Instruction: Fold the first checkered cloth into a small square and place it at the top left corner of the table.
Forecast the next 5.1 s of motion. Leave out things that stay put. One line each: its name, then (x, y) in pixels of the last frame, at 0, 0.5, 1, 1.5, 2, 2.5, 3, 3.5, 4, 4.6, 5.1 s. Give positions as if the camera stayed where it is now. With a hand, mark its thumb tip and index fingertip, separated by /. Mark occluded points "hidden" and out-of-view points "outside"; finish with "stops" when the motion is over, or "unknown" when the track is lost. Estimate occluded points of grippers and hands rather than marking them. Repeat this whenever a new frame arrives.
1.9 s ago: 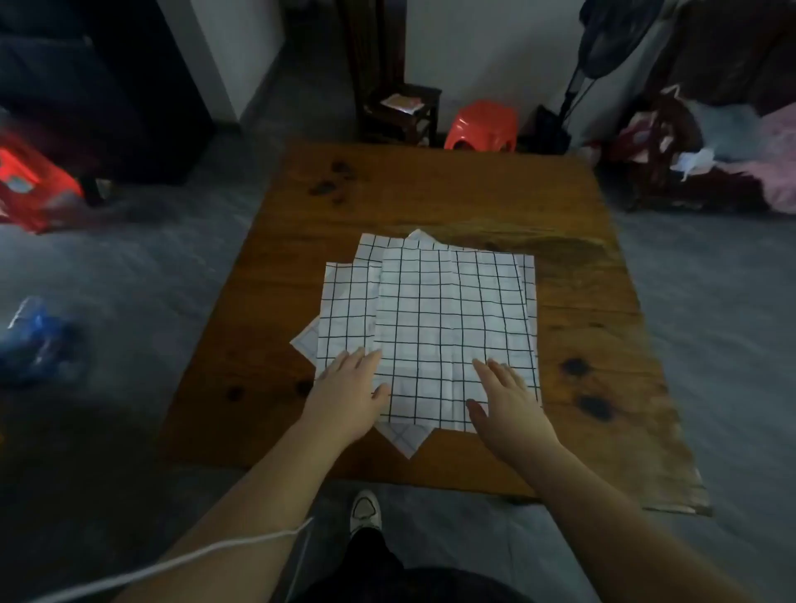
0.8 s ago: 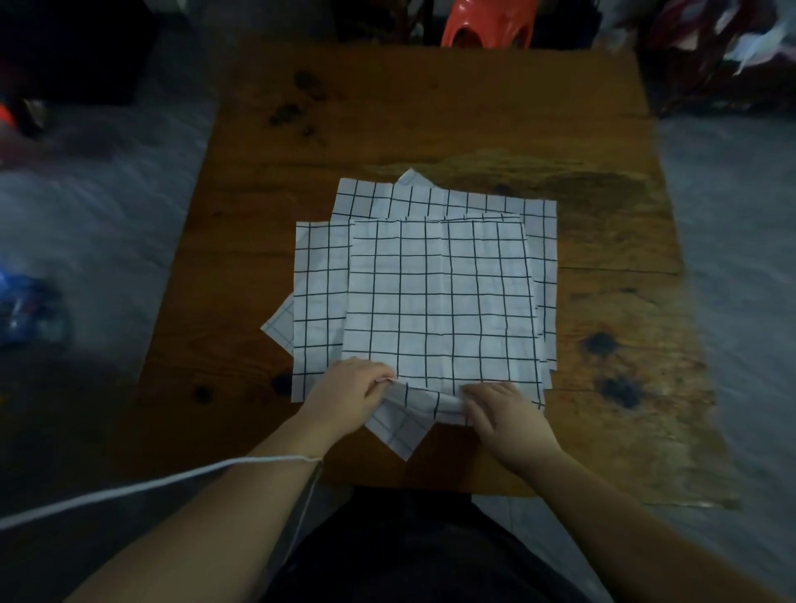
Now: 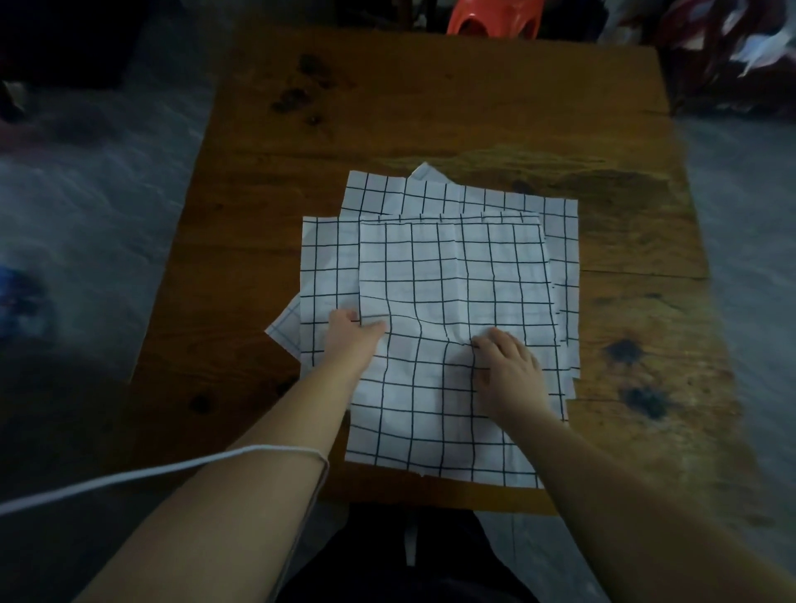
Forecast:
white checkered cloth: (450, 342) (428, 350) (393, 351) (386, 353) (394, 356) (391, 402) (385, 338) (382, 326) (388, 332) (384, 332) (384, 338)
left hand: (383, 320)/(356, 311) (351, 333)/(353, 330) (294, 340)/(305, 323) (306, 374)/(312, 348) (314, 506)/(344, 450) (293, 496)/(305, 474) (293, 299)/(289, 278) (351, 368)/(360, 333) (371, 419)/(371, 376) (380, 446)/(379, 397) (325, 438)/(332, 404)
right hand: (483, 371)/(477, 336) (442, 372)/(436, 339) (491, 347)/(502, 326) (457, 450)/(445, 425) (471, 512)/(446, 456) (514, 491)/(498, 472) (476, 284)/(472, 286) (409, 358)/(394, 329) (394, 424)/(387, 382) (399, 429)/(402, 387) (469, 393)/(466, 375)

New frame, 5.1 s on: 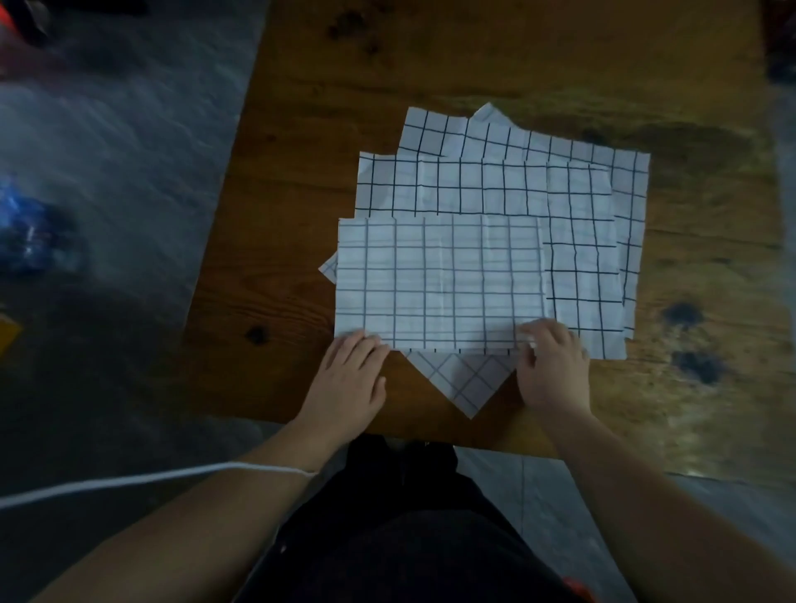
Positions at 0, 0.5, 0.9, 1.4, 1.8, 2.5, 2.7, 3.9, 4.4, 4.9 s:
white checkered cloth: (442, 283) (435, 282) (368, 295) (295, 320) (270, 318) (260, 311) (256, 309) (273, 306) stops
left hand: (380, 376)/(385, 346) (443, 364)/(465, 329) (344, 367)/(378, 341) (236, 363)/(283, 358) (205, 364)/(249, 352) (199, 346)/(221, 329) (190, 326)/(205, 317) (214, 297)/(212, 307) (242, 373)/(253, 335) (250, 405)/(254, 356)
right hand: (524, 344)/(521, 326) (509, 351)/(532, 322) (434, 388)/(439, 331) (325, 403)/(316, 355) (293, 355)/(286, 319) (334, 350)/(320, 308) (341, 350)/(309, 309) (318, 318)/(323, 329) (279, 378)/(283, 337) (266, 405)/(276, 358)

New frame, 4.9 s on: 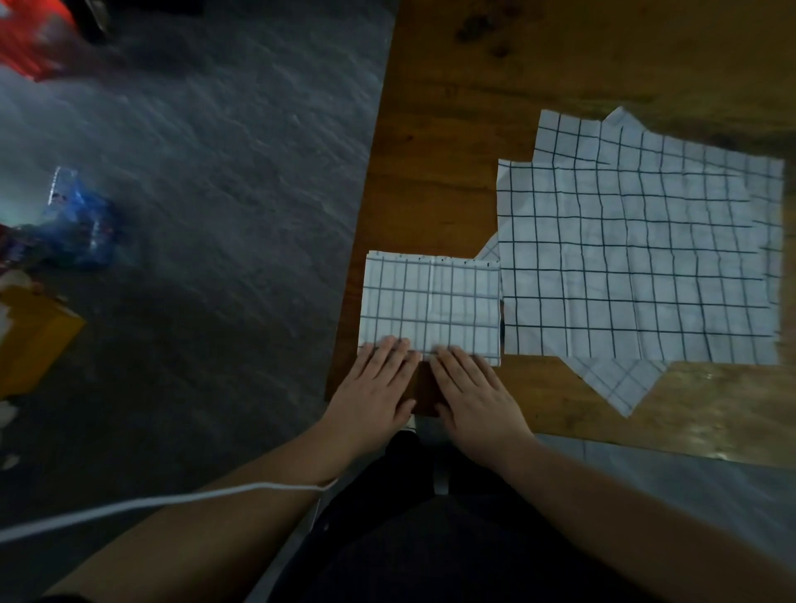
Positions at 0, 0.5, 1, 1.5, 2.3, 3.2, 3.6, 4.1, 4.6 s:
white checkered cloth: (430, 307) (433, 307) (432, 307) (403, 289) (425, 297) (432, 333) (430, 320) stops
left hand: (412, 400)/(409, 352) (383, 394)/(384, 350) (393, 400)/(392, 354) (402, 369)/(403, 342) (393, 351)/(406, 324) (394, 387)/(411, 372) (396, 311)/(399, 304) (418, 358)/(427, 324) (434, 397)/(431, 347)
right hand: (437, 400)/(437, 354) (479, 405)/(485, 358) (472, 402)/(475, 354) (457, 349)/(458, 306) (440, 387)/(440, 345) (492, 377)/(481, 372) (482, 333)/(480, 322) (477, 343)/(471, 327) (464, 368)/(463, 324)

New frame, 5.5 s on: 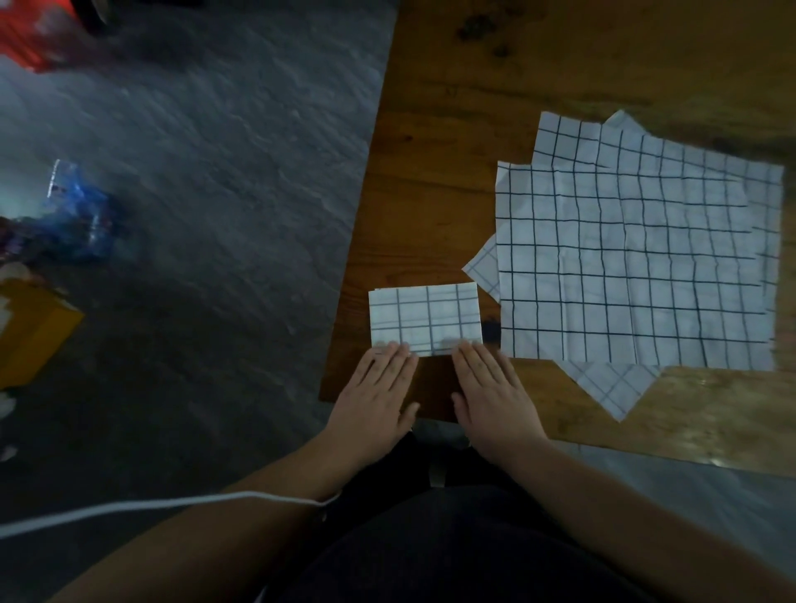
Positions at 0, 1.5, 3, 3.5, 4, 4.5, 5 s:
white checkered cloth: (425, 320) (459, 327) outside outside outside outside outside
left hand: (416, 401)/(408, 354) (438, 298)/(452, 303) outside outside outside outside outside
right hand: (453, 389)/(457, 345) (522, 303)/(499, 306) (26, 7)/(17, 11) outside outside outside outside

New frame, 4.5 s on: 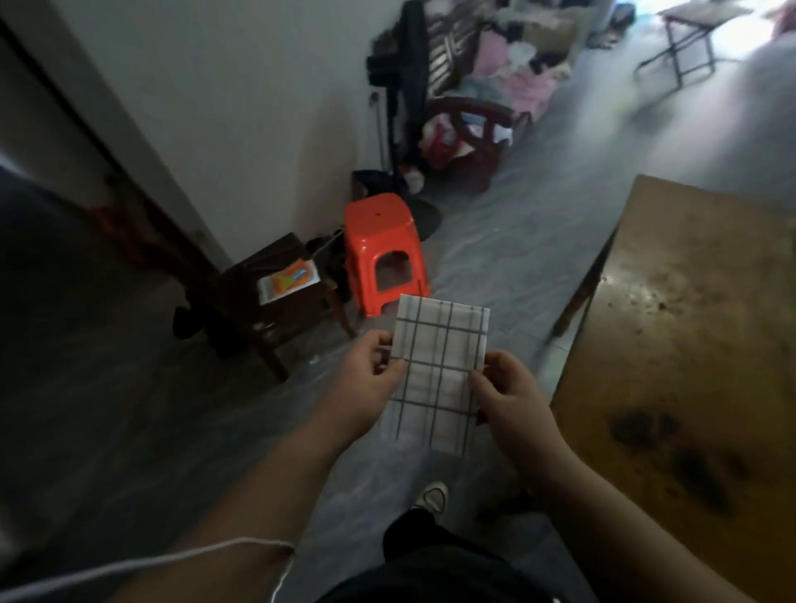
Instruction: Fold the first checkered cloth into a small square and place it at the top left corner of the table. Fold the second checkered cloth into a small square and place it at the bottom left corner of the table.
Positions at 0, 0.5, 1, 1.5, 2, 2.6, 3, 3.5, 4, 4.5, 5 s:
white checkered cloth: (437, 372) (592, 335) (631, 432) (637, 441) stops
left hand: (401, 362)/(407, 348) (579, 310)/(590, 299) (638, 401)/(651, 403) (637, 389)/(660, 396) (692, 551)/(779, 591) outside unknown
right hand: (469, 371)/(464, 362) (624, 332)/(627, 328) (656, 449)/(669, 462) (634, 469)/(651, 489) outside unknown

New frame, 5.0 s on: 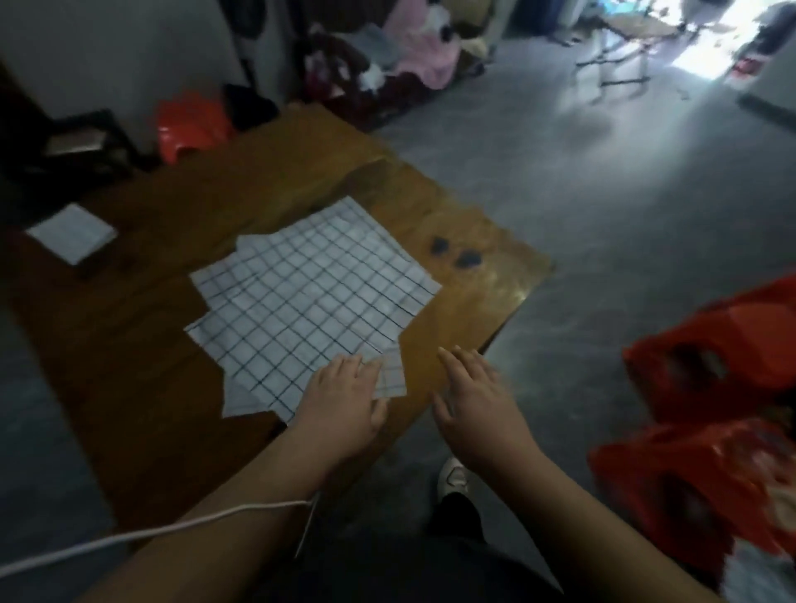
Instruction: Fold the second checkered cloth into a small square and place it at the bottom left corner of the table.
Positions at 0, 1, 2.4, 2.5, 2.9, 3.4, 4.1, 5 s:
white checkered cloth: (317, 311) (318, 319) (301, 389) (302, 388) (272, 430) (253, 414) (261, 381) (251, 381)
left hand: (387, 392)/(376, 349) (307, 410)/(312, 407) (302, 548)/(272, 493) (290, 549)/(272, 496) outside/(270, 587) (147, 526)/(140, 508) (156, 406)/(134, 380) (228, 466)/(217, 436)
right hand: (429, 388)/(441, 340) (358, 370)/(349, 363) (418, 438)/(381, 440) (426, 446)/(380, 440) (407, 451)/(378, 447) (346, 378)/(344, 376) (293, 307)/(295, 313) (329, 380)/(311, 360)

